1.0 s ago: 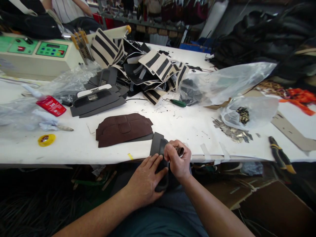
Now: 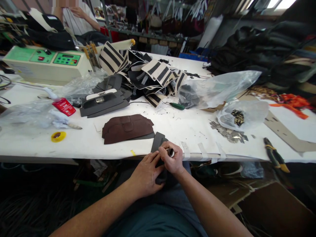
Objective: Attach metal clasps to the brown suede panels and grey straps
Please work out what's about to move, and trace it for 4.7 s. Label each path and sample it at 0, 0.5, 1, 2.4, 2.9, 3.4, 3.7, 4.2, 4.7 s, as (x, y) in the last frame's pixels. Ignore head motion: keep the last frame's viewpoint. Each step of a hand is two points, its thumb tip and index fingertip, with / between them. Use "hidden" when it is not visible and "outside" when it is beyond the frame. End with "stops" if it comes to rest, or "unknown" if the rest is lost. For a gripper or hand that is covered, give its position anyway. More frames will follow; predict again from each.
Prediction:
grey strap panel with metal clasp: (159, 158) (160, 159) (162, 161) (172, 166) (171, 168) (171, 166) (170, 169) (171, 170) (170, 167)
knife tool with thick beige wrapped handle: (169, 153) (175, 153) (177, 186) (185, 145) (177, 144) (192, 145) (182, 149) (195, 140) (198, 141)
left hand: (163, 184)/(168, 166) (163, 183)/(168, 166) (167, 189)/(170, 167) (171, 159)/(170, 165) (170, 158)/(168, 165) (168, 159)/(169, 165) (168, 159)/(168, 166) (171, 163)/(169, 168) (169, 158)/(167, 163)
right hand: (162, 144)/(165, 153) (164, 147)/(167, 156) (170, 165)/(171, 171) (190, 129)/(188, 137) (176, 132)/(178, 142) (184, 138)/(184, 149) (171, 143)/(172, 153) (186, 135)/(189, 141) (185, 136)/(189, 138)

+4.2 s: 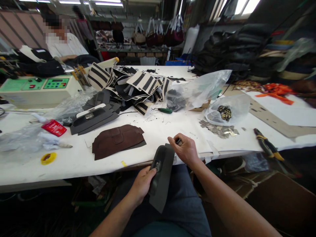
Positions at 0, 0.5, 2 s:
grey strap panel with metal clasp: (161, 176) (157, 174) (161, 168)
knife tool with thick beige wrapped handle: (180, 142) (187, 142) (183, 162)
left hand: (159, 168)/(160, 174) (154, 164)/(155, 170) (160, 158)/(159, 165)
right hand: (170, 138)/(175, 144) (174, 140)/(178, 141) (180, 161)/(178, 157)

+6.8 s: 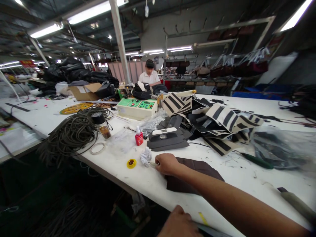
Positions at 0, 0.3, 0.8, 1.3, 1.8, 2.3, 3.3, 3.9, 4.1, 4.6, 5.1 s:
grey strap panel with metal clasp: (210, 230) (167, 208) (162, 196) (175, 227) outside outside outside outside outside outside outside
thin awl with pale handle: (154, 165) (153, 167) (155, 164) (223, 221) outside outside outside outside outside outside outside
left hand: outside (155, 200)/(151, 200) (156, 186)/(152, 188) (174, 218)/(168, 230) outside outside stops
right hand: (157, 167)/(157, 166) (156, 168)/(156, 168) (157, 165)/(158, 165) (231, 231)/(223, 228) outside outside outside outside outside outside outside

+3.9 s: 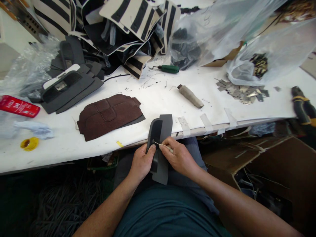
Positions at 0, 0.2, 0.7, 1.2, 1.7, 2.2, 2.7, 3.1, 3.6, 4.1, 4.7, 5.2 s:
grey strap panel with metal clasp: (160, 149) (160, 150) (160, 150) (160, 149) (160, 149) (159, 148) (160, 148) (159, 148) (160, 148) (161, 151) (161, 155) (162, 162)
thin awl with pale handle: (166, 147) (164, 148) (165, 147) (162, 146) (162, 145) (165, 144) (164, 146) (163, 145) (164, 143) (164, 143) (162, 140) (173, 146)
right hand: (161, 146)/(163, 149) (161, 148)/(164, 149) (160, 146)/(162, 149) (160, 147)/(162, 147) (159, 145)/(162, 147) (159, 144)/(162, 147) (159, 146)/(162, 146) (158, 144)/(162, 145) (158, 142)/(160, 142) stops

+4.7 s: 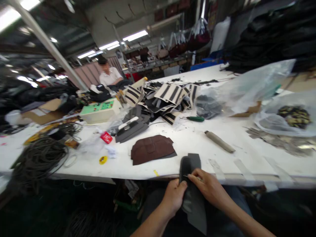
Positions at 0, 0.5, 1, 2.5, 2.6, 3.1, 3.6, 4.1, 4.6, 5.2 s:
grey strap panel with metal clasp: (193, 192) (195, 196) (197, 201) (190, 185) (190, 186) (189, 184) (190, 184) (191, 185) (191, 185) (191, 188)
thin awl with pale handle: (194, 177) (205, 186) (218, 197) (209, 187) (209, 186) (203, 183) (203, 184) (208, 185) (204, 184) (207, 184)

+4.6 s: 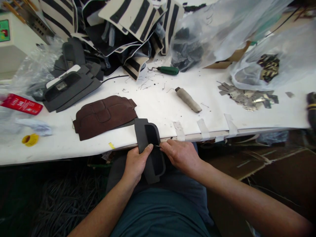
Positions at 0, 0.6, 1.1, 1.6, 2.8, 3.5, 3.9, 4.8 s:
grey strap panel with metal clasp: (150, 151) (149, 153) (149, 154) (150, 154) (149, 157) (150, 156) (150, 158) hidden
thin awl with pale handle: (163, 147) (165, 147) (161, 149) (161, 149) (158, 148) (158, 147) (158, 147) (32, 109)
right hand: (163, 149)/(164, 150) (159, 146)/(162, 149) (158, 149)/(162, 149) (158, 149)/(163, 148) (159, 147)/(154, 141) (157, 147)/(154, 141) (158, 148)/(153, 142) (32, 108)/(40, 110)

